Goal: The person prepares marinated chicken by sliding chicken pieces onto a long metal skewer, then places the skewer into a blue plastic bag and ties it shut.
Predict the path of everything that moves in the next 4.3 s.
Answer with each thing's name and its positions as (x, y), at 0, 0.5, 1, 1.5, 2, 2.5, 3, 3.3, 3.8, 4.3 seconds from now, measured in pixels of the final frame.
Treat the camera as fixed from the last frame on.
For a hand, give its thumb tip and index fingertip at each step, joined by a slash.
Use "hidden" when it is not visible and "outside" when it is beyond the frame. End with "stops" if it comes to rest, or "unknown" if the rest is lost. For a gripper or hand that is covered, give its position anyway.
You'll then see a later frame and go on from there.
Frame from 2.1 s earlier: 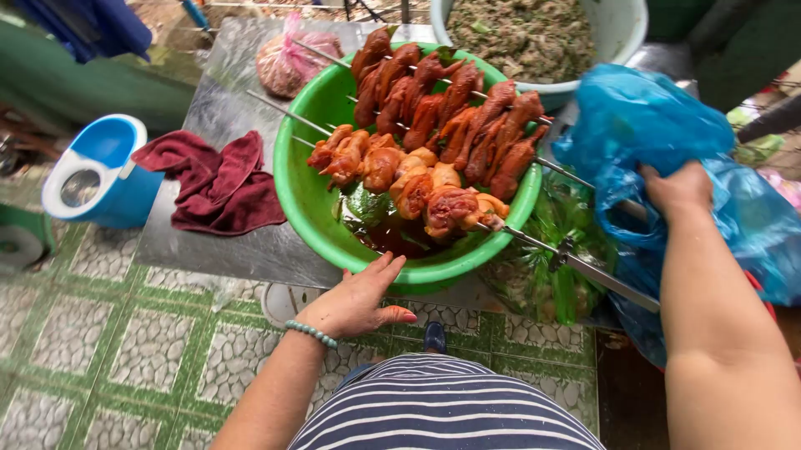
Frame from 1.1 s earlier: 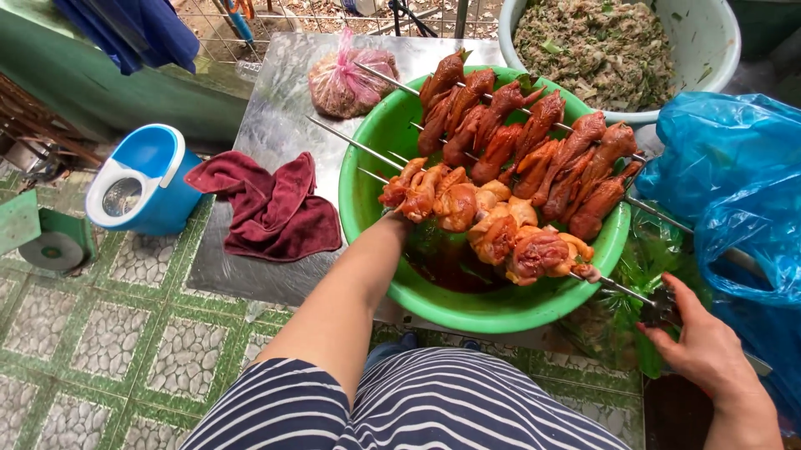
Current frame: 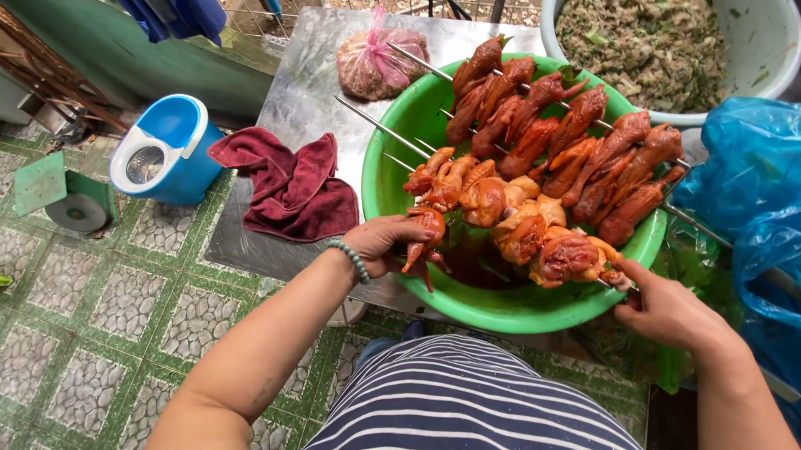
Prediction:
flat-handled metal skewer of chicken legs and wings: (519, 222) (518, 225) (516, 235) (512, 233) (515, 216) (518, 216) (519, 214) (521, 214) (531, 216) (534, 213)
small dark red marinated chicken piece: (423, 238) (367, 170) (376, 176) (375, 179) (354, 155) (359, 133) (335, 108) (301, 97) (321, 102) (324, 87)
left hand: (426, 235)/(434, 227) (375, 172)/(382, 160) (395, 185)/(390, 176) (402, 203)/(392, 186) (386, 173)/(382, 155) (373, 131)/(363, 106) (371, 130)/(351, 103) (310, 85)/(312, 95) (317, 86)/(331, 100) (341, 96)/(334, 90)
right hand: (618, 313)/(614, 258) (624, 283)/(612, 280) (608, 302)/(616, 299) (598, 327)/(611, 323) (605, 298)/(619, 297) (601, 294)/(617, 296) (608, 293)/(622, 294) (610, 294)/(624, 296) (620, 295)/(635, 296) (622, 297)/(634, 301)

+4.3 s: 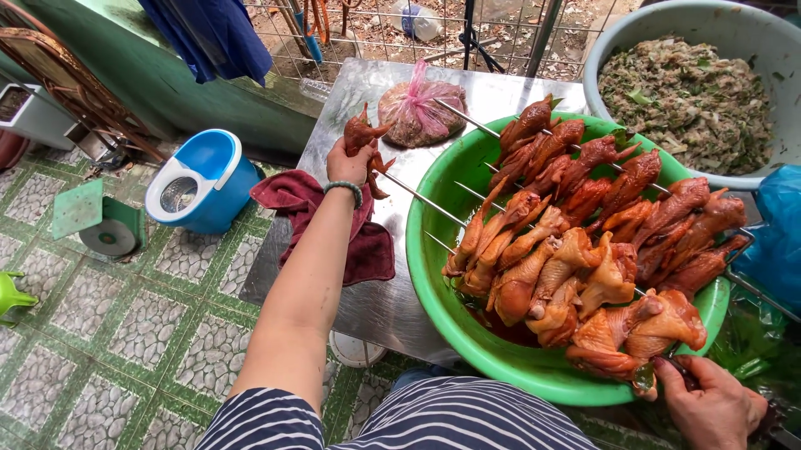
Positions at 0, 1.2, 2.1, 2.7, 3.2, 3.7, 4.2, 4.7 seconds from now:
flat-handled metal skewer of chicken legs and wings: (563, 269) (561, 269) (560, 268) (560, 263) (569, 232) (554, 239) (545, 241) (544, 250)
small dark red marinated chicken piece: (363, 143) (462, 190) (526, 215) (489, 208) stops
left hand: (372, 144)/(365, 138) (451, 170)/(443, 172) (488, 195)/(492, 178) (448, 203)/(440, 190) (564, 295)/(570, 276) (499, 322)/(510, 312) (506, 305)/(513, 262) (445, 301)/(446, 283)
right hand: (660, 365)/(673, 370) (649, 365)/(665, 369) (650, 360)/(664, 365) (647, 354)/(668, 360) (681, 302)/(708, 309) (646, 327)/(666, 330) (626, 325)/(646, 332) (632, 329)/(651, 340)

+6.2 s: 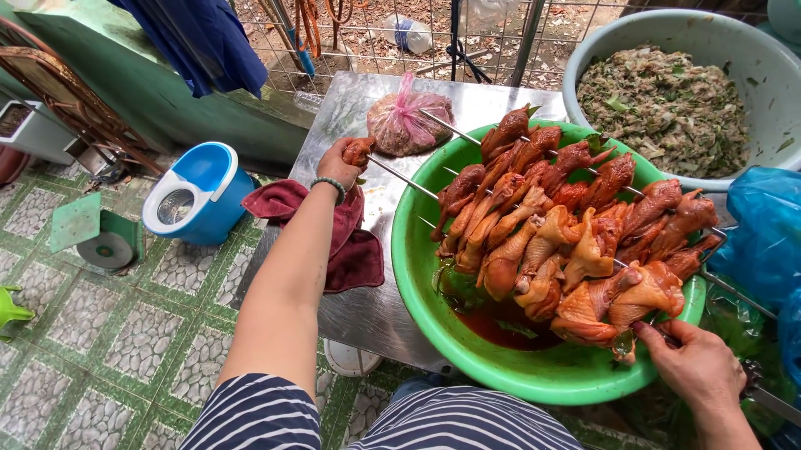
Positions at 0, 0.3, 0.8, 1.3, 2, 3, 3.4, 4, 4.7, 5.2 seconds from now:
flat-handled metal skewer of chicken legs and wings: (548, 247) (550, 245) (558, 240) (569, 241) (579, 256) (651, 259) (644, 276) (621, 261) stops
small dark red marinated chicken piece: (357, 153) (361, 154) (423, 157) (441, 175) (469, 189) (541, 188) stops
small dark red marinated chicken piece: hidden hidden hidden hidden hidden hidden hidden (482, 239) (449, 81) (464, 69)
left hand: (362, 171)/(356, 141) (367, 171)/(355, 140) (420, 174)/(429, 144) (429, 191)/(442, 155) (456, 210)/(458, 173) (512, 169)/(514, 166) (551, 250)/(537, 234) (485, 261)/(488, 260) (455, 66)/(459, 73) (470, 67)/(469, 63)
right hand: (637, 329)/(658, 334) (640, 331)/(660, 336) (649, 324)/(653, 336) (665, 332)/(675, 342) (674, 353)/(692, 369) (715, 392)/(713, 399) (718, 413)/(716, 419) (698, 399)/(695, 399) (687, 397)/(693, 399) (693, 395)/(698, 400)

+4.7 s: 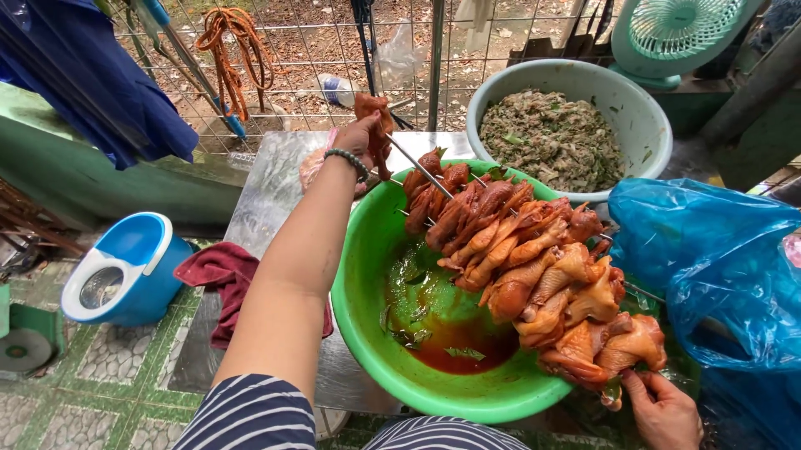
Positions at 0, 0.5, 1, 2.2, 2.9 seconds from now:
small dark red marinated chicken piece: (374, 125) (386, 114) (431, 134) (460, 187) (449, 192)
left hand: (377, 111)/(382, 117) (390, 112)/(389, 108) (430, 142)/(424, 127) (471, 196)/(465, 187) (459, 200)/(447, 170)

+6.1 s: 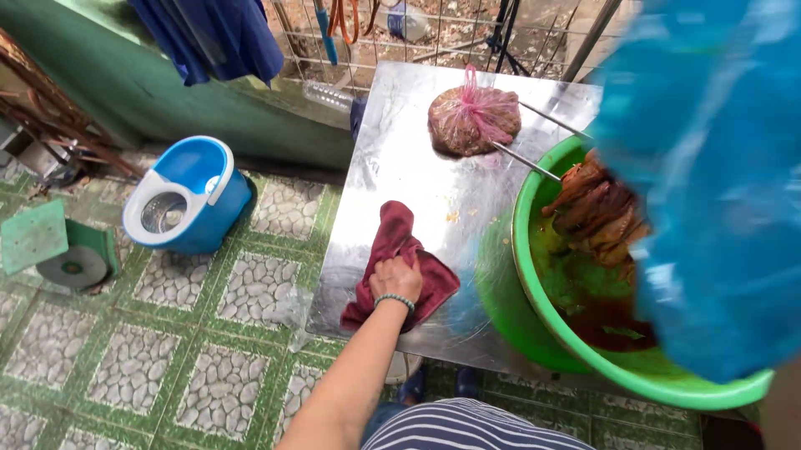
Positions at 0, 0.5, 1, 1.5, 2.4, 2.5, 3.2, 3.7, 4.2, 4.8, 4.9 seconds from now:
blue plastic bag: (707, 188) (385, 217) (388, 236) (396, 238) (395, 226) (391, 230) (405, 239) (400, 245) (398, 252) (416, 250) (417, 249)
flat-handled metal skewer of chicken legs and wings: (619, 231) (619, 231) (619, 231) (619, 231) (619, 231) (619, 231) (619, 231) (619, 231) (660, 213) stops
dark red cloth: (400, 275) (427, 311) (251, 340) (433, 33) (487, 107) stops
left hand: (419, 261)/(404, 267) (407, 320)/(373, 274) (225, 329)/(226, 319) (401, 52)/(400, 30) (365, 264)/(375, 238) (345, 258)/(364, 231) (344, 184)/(367, 154) (361, 250)/(382, 200) (401, 237)/(394, 205) (421, 234)/(413, 211) (426, 234)/(415, 212)
right hand: (732, 50)/outside (428, 242)/(436, 206) (440, 286)/(440, 241) (503, 373)/(497, 334) (427, 288)/(414, 267) (406, 270)/(390, 248) (415, 280)/(417, 238) (485, 275)/(472, 253) (787, 300)/(778, 290) (747, 295)/(760, 289) (745, 297)/(763, 291)

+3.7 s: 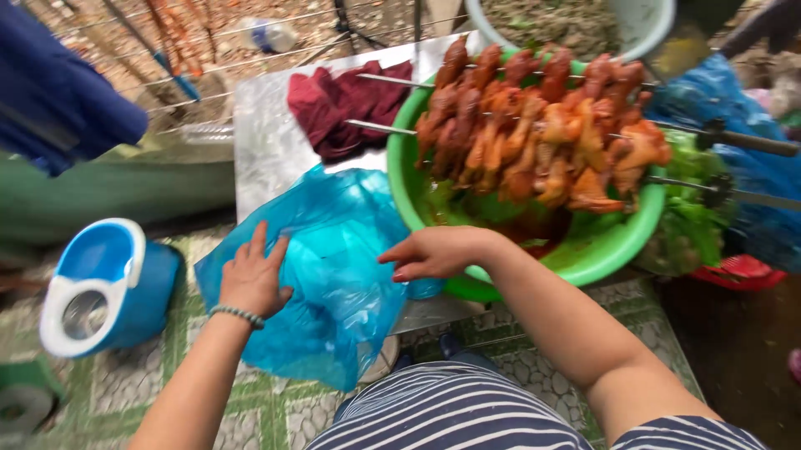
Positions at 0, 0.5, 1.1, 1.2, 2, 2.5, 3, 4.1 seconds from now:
blue plastic bag: (319, 273) (322, 279) (334, 271) (335, 270) (415, 273) stops
flat-handled metal skewer of chicken legs and wings: (544, 144) (533, 146) (536, 148) (535, 147) (539, 168) (548, 177) (546, 180) (542, 187)
left hand: (284, 293)/(284, 237) (322, 262)/(302, 236) (338, 253)/(320, 234) (343, 250)/(324, 234) (392, 207)/(367, 196) (548, 179)/(568, 143) (568, 177)/(592, 131) (554, 192)/(573, 153)
right hand: (398, 270)/(384, 253) (664, 177)/(657, 170) (636, 184)/(646, 174) (635, 187)/(649, 175) (654, 205)/(662, 220) (637, 224)/(651, 232) (634, 229)/(650, 236) (634, 236)/(651, 245)

